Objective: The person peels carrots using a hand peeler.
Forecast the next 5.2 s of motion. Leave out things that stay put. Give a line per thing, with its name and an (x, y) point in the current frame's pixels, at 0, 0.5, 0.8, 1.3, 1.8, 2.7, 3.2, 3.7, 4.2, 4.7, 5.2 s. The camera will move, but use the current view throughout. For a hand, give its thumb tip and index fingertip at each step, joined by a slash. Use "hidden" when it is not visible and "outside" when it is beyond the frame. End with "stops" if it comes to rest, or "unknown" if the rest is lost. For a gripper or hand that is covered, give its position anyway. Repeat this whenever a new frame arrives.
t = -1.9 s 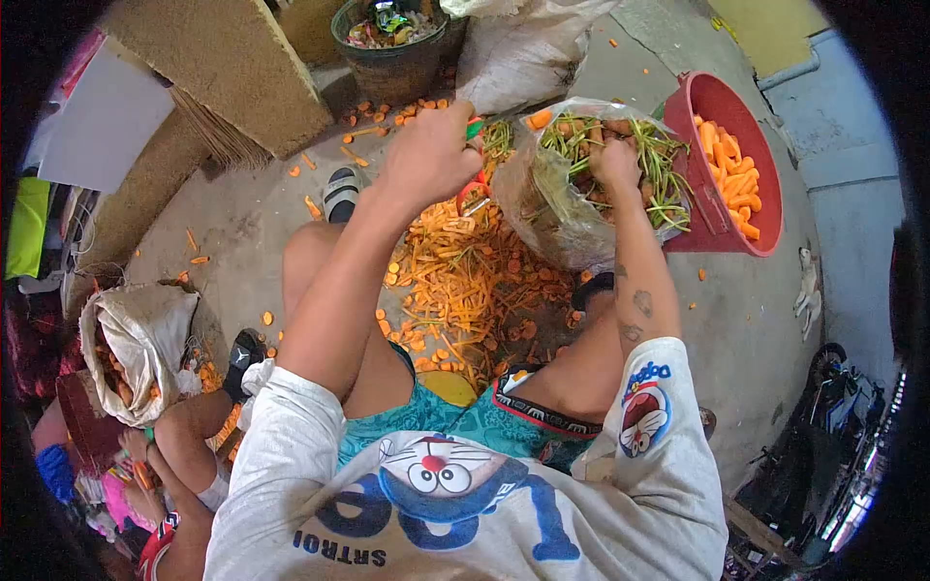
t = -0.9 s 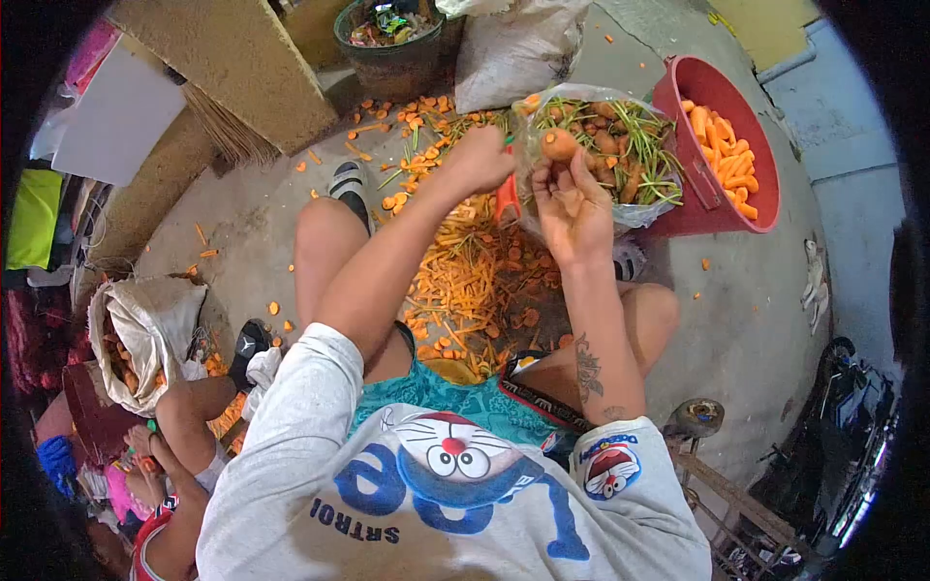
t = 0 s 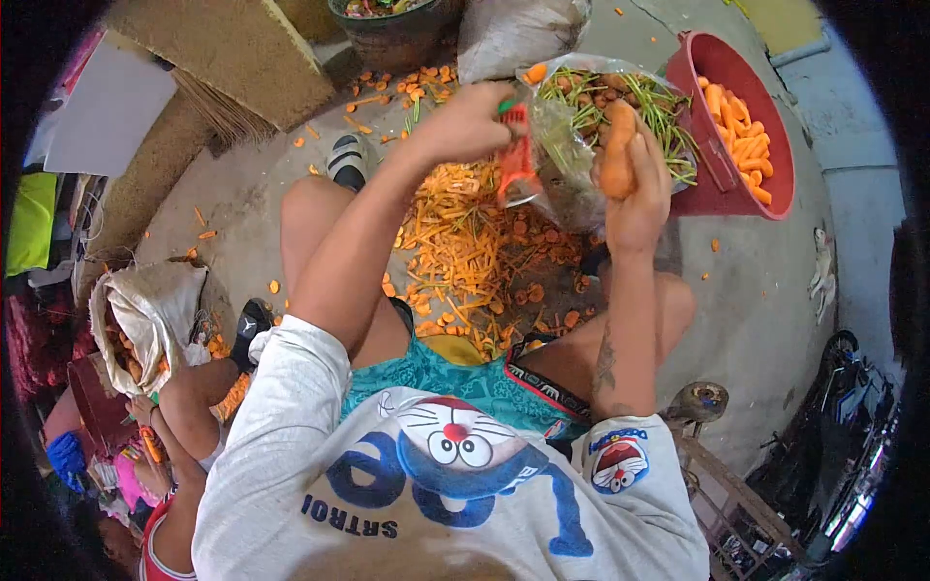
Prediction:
orange-red hand peeler: (516, 160) (547, 118) (569, 156) (521, 81) (528, 92) (566, 141) (513, 70) (576, 159) (548, 107) (553, 175) (549, 200)
green-handled knife: (509, 105) (491, 69) (514, 102) (452, 50) (461, 61) (498, 88) (441, 53) (514, 115) (475, 72) (562, 140) (568, 143)
tapered carrot: (618, 150) (585, 179) (591, 189) (580, 178) (593, 168) (603, 185) (596, 172) (606, 166) (601, 181) (597, 146) (593, 148)
left hand: (520, 127)/(504, 114) (543, 92)/(527, 82) (546, 95)/(532, 82) (519, 61)/(504, 54) (531, 78)/(515, 70) (558, 107)/(540, 92) (518, 65)/(502, 58) (561, 105)/(545, 94) (540, 90)/(523, 74) (545, 146)/(535, 126) (547, 154)/(537, 137)
right hand: (635, 144)/(617, 125) (602, 152)/(579, 127) (607, 144)/(585, 119) (605, 157)/(575, 129) (618, 158)/(588, 133) (619, 159)/(590, 126) (625, 167)/(588, 133) (626, 153)/(598, 128) (623, 160)/(593, 133) (610, 155)/(604, 132) (592, 146)/(580, 154)

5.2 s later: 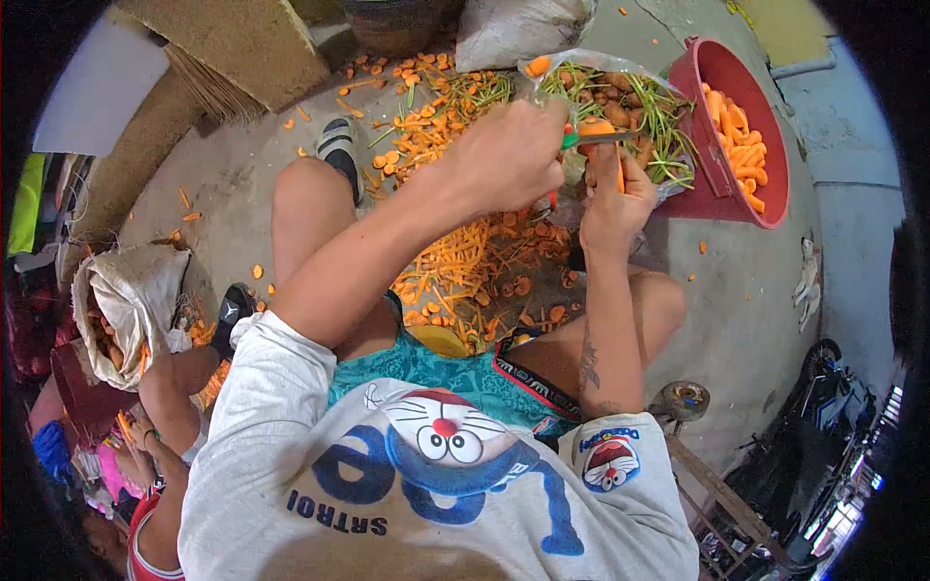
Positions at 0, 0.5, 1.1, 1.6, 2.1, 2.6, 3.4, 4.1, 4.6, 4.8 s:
orange-red hand peeler: (554, 196) (489, 178) (466, 165) (473, 165) (498, 181) (490, 169) (532, 156) (542, 179) (535, 194) (533, 199)
green-handled knife: (577, 139) (514, 115) (497, 96) (504, 98) (534, 125) (518, 106) (549, 112) (560, 144) (580, 163) (573, 162)
tapered carrot: (602, 147) (772, 167) hidden hidden hidden hidden hidden hidden hidden hidden
knobby carrot: hidden hidden (643, 165) (648, 134) (560, 165) (614, 150) (591, 127) (629, 140) (611, 140) (619, 136)
left hand: (554, 149)/(545, 131) (502, 132)/(487, 125) (476, 114)/(463, 105) (484, 114)/(476, 104) (506, 136)/(502, 118) (495, 121)/(488, 106) (532, 124)/(525, 102) (538, 151)/(541, 125) (552, 169)/(550, 147) (548, 166)/(546, 142)
right hand: (602, 145)/(587, 151) (778, 162)/(749, 135) (644, 152)/(658, 158) (652, 131)/(648, 136) (554, 154)/(565, 142) (639, 138)/(606, 127) (615, 139)/(602, 122) (652, 148)/(623, 132) (640, 149)/(628, 128) (629, 145)/(631, 124)

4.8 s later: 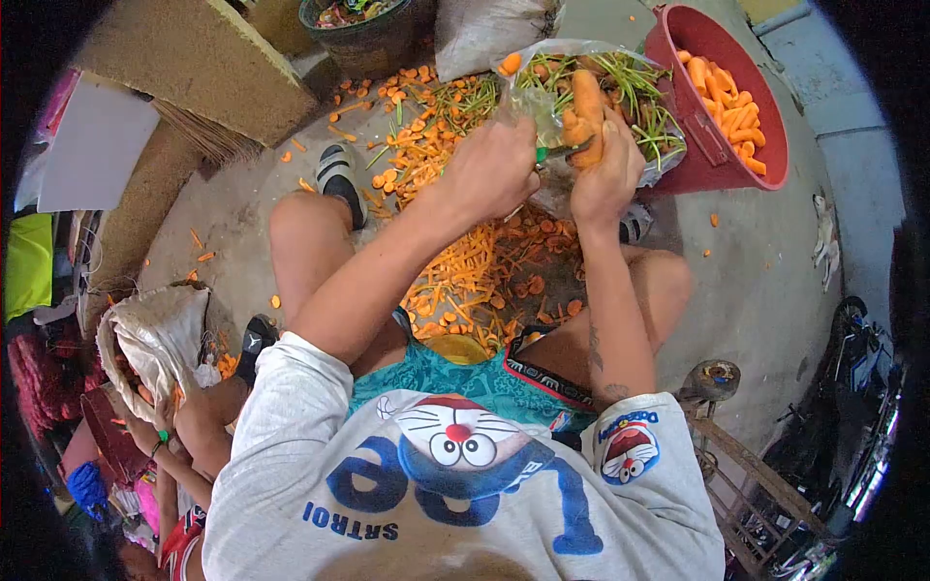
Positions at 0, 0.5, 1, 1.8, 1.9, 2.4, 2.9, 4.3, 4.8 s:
orange-red hand peeler: (513, 198) (510, 212) (512, 211) (510, 183) (481, 192) (523, 230) (531, 244) (511, 212) (506, 114)
green-handled knife: (546, 154) (538, 146) (536, 145) (508, 125) (492, 131) (527, 154) (542, 170) (538, 149) (444, 67)
knobby carrot: (586, 119) (566, 124) (569, 126) (559, 139) (565, 143) (572, 144) (569, 146) (565, 130) (589, 132)
left hand: (522, 163)/(516, 140) (531, 161)/(514, 142) (518, 164)/(514, 153) (509, 140)/(496, 127) (501, 149)/(489, 136) (545, 202)/(536, 192) (545, 221)/(543, 211) (514, 166)/(511, 146) (503, 93)/(494, 91)
right hand: (596, 127)/(596, 105) (585, 121)/(559, 115) (593, 118)/(558, 114) (569, 129)/(557, 136) (574, 133)/(561, 135) (629, 118)/(565, 119) (636, 121)/(563, 130) (624, 112)/(551, 123) (612, 118)/(576, 114)

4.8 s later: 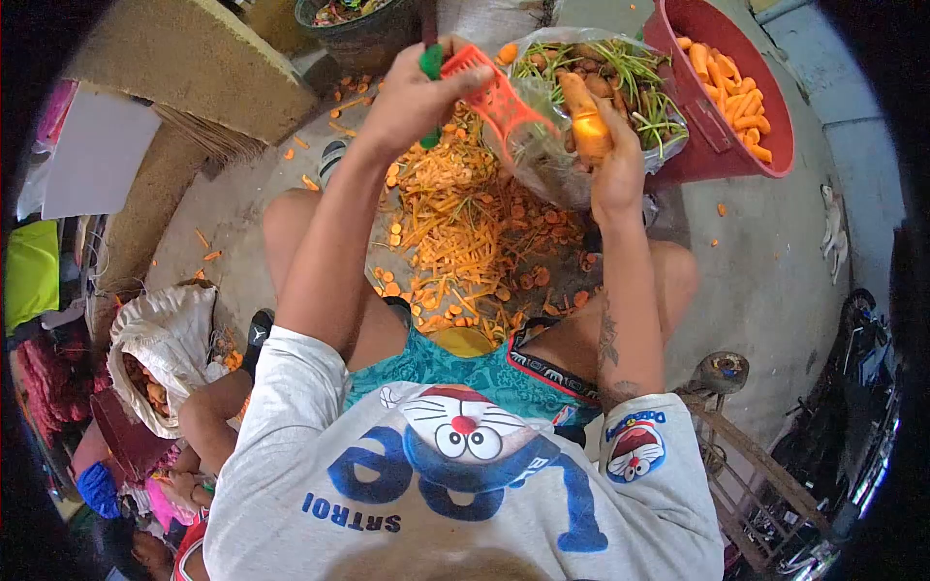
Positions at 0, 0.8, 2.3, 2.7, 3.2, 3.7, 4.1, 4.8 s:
orange-red hand peeler: (497, 102) (479, 67) (448, 47) (450, 46) (505, 94) (516, 104) (499, 78) (471, 62)
green-handled knife: (432, 58) (407, 46) (373, 44) (373, 45) (439, 76) (435, 67) (421, 60) (390, 59)
knobby carrot: (584, 118) (554, 141) (558, 138) (563, 137) (574, 127) (573, 143) (579, 137) (557, 133)
left hand: (492, 81)/(485, 80) (471, 53)/(459, 46) (453, 51)/(434, 39) (452, 44)/(433, 38) (488, 67)/(470, 54) (501, 73)/(484, 59) (488, 57)/(472, 53) (469, 43)/(450, 42)
right hand: (607, 102)/(571, 100) (583, 124)/(541, 114) (585, 125)/(544, 114) (586, 125)/(547, 124) (598, 119)/(556, 96) (601, 123)/(562, 104) (602, 116)/(567, 116) (588, 123)/(554, 96)

